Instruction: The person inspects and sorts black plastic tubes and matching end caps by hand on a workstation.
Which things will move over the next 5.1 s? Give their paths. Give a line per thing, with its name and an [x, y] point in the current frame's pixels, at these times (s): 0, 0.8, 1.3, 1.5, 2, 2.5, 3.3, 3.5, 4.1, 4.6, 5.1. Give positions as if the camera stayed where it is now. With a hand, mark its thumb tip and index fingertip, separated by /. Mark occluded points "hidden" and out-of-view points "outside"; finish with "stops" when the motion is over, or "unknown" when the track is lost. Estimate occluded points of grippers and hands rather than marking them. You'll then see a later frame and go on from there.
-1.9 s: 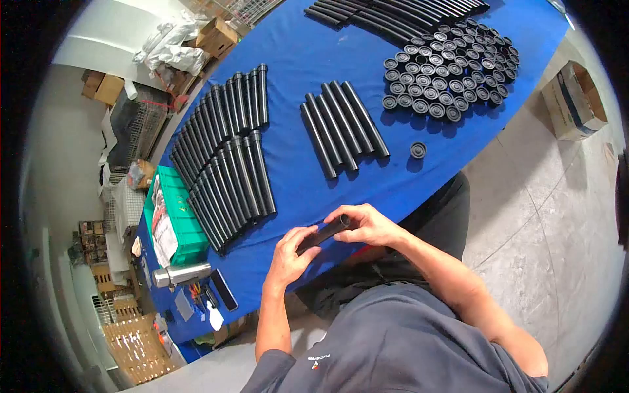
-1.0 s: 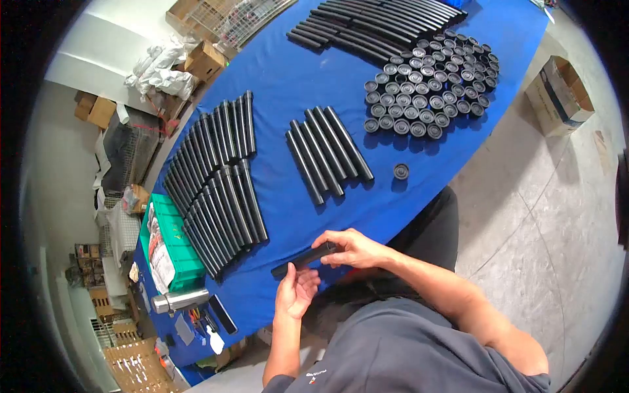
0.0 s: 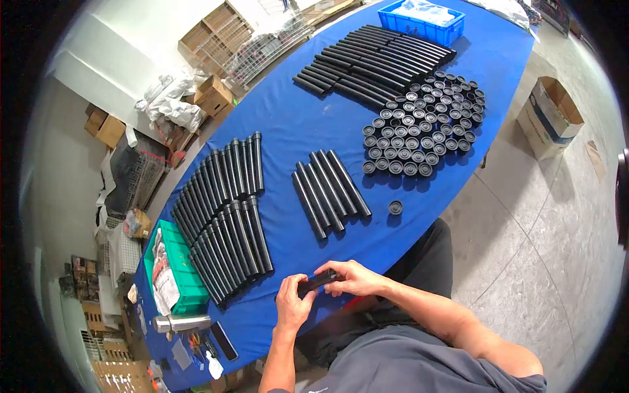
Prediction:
black plastic tube: [316, 282] [315, 289] [315, 288] [316, 288] [314, 288] [315, 287] [302, 290] [303, 292] [312, 288] stops
left hand: [314, 291]/[305, 279] [319, 301]/[315, 288] [316, 302]/[312, 290] [316, 299]/[311, 286] [313, 300]/[308, 289] [314, 301]/[309, 288] [292, 293]/[301, 292] [307, 299]/[312, 303] [316, 299]/[309, 288] [315, 300]/[309, 286] [311, 303]/[307, 290]

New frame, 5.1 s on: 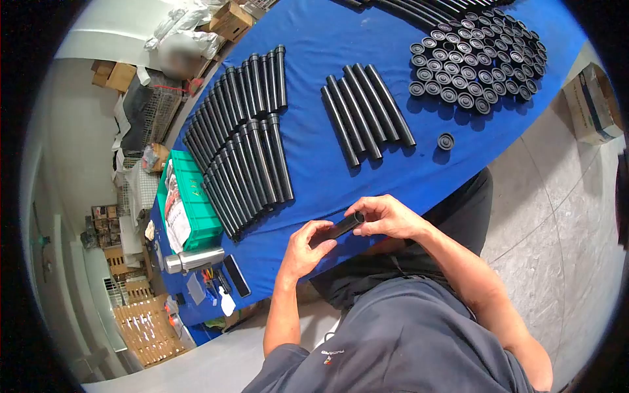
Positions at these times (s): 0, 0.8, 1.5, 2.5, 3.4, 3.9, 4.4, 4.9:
black plastic tube: [339, 228] [308, 232] [291, 228] [290, 224] [291, 223] [303, 233] stops
black round end cap: [445, 141] [445, 141] [405, 168] [338, 208] [339, 212] [346, 218] [346, 220] [347, 223]
left hand: [335, 243]/[332, 227] [315, 232]/[316, 217] [306, 230]/[299, 215] [305, 222]/[299, 211] [299, 224]/[296, 212] [296, 237]/[296, 227] [297, 238]/[296, 227] [302, 242]/[297, 230]
right hand: [356, 232]/[347, 218] [372, 216]/[375, 189] [403, 181]/[403, 156] [338, 219]/[332, 201] [339, 223]/[335, 205] [338, 231]/[337, 212] [336, 232]/[334, 215] [336, 237]/[338, 218]

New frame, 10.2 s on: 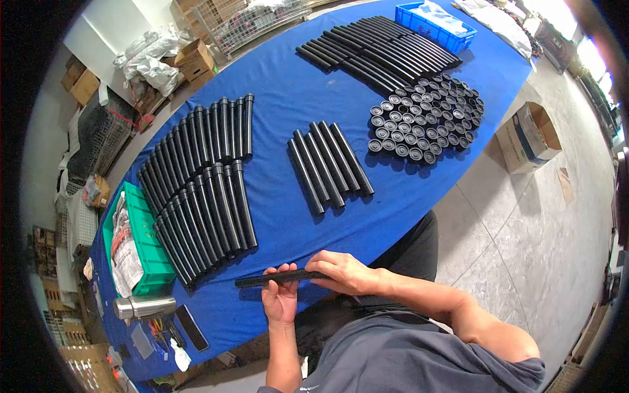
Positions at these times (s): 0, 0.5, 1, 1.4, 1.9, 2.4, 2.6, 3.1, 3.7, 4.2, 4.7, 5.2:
black plastic tube: [283, 277] [283, 278] [283, 278] [283, 278] [284, 276] [286, 275] [287, 276] [288, 276] [287, 276] [286, 276] [288, 276] [320, 268]
black round end cap: [324, 274] [327, 270] [326, 275] [327, 270] [325, 272] [328, 269] [328, 268] [328, 273] [329, 273] [331, 267] [332, 269] [358, 232]
left hand: [272, 283]/[271, 270] [273, 284]/[272, 271] [271, 284]/[271, 271] [273, 283]/[273, 271] [270, 281]/[272, 270] [270, 279]/[274, 268] [268, 280]/[271, 269] [270, 280]/[273, 269] [269, 279]/[273, 268] [271, 280]/[274, 269] [271, 281]/[272, 269] [303, 297]/[294, 278]
right hand: [315, 283]/[309, 268] [316, 281]/[311, 265] [316, 283]/[310, 268] [318, 284]/[311, 265] [317, 284]/[312, 266] [320, 279]/[313, 263] [322, 279]/[315, 264] [318, 283]/[314, 269] [320, 283]/[315, 266] [320, 281]/[316, 263] [321, 278]/[316, 264] [343, 246]/[342, 228]

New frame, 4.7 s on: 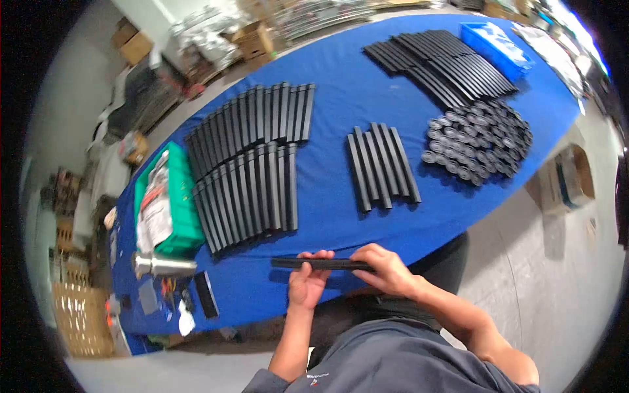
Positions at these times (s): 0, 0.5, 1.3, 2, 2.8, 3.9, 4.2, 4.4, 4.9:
black plastic tube: [322, 264] [356, 264] [322, 131] [318, 110] stops
black round end cap: [368, 266] [400, 236] [329, 95] [321, 86] stops
black plastic tube: [359, 173] [359, 173] [359, 173] [359, 173] [359, 173] [344, 176] [346, 178] [347, 178] [342, 252]
black round end cap: [429, 157] [429, 157] [429, 157] [429, 157] [429, 157] [425, 161] [441, 200] stops
left hand: [305, 266]/[308, 255] [332, 288]/[327, 268] [326, 136]/[316, 129] [318, 108]/[313, 104] [363, 156]/[358, 141] [354, 184]/[347, 168] [361, 188]/[358, 179] [360, 187]/[357, 177] [357, 255]/[348, 248]
right hand: [356, 273]/[354, 258] [384, 246]/[386, 229] [412, 226]/[414, 216] [413, 225]/[414, 216] [414, 225]/[416, 218] [429, 168]/[427, 151] [441, 211]/[444, 186] [443, 213]/[450, 182] [377, 280]/[380, 249]

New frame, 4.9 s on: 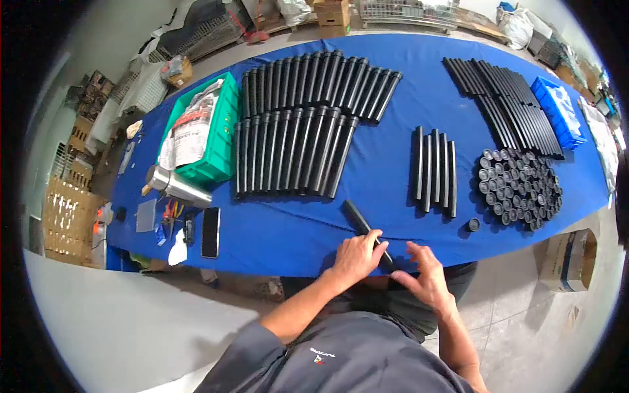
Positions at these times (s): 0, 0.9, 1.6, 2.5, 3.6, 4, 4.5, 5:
black plastic tube: [371, 236] [368, 254] [373, 253] [358, 238] [365, 254] [366, 252] [373, 250] [355, 242]
left hand: [385, 244]/[378, 234] [356, 265]/[359, 249] [359, 261]/[365, 244] [346, 238]/[346, 226] [354, 264]/[360, 247] [355, 265]/[355, 249] [366, 255]/[365, 238] [357, 244]/[368, 234]
right hand: [397, 273]/[410, 246] [382, 264]/[380, 240] [387, 265]/[383, 245] [385, 264]/[383, 237] [386, 264]/[381, 243] [386, 263]/[381, 244] [387, 262]/[386, 248] [397, 259]/[409, 236]

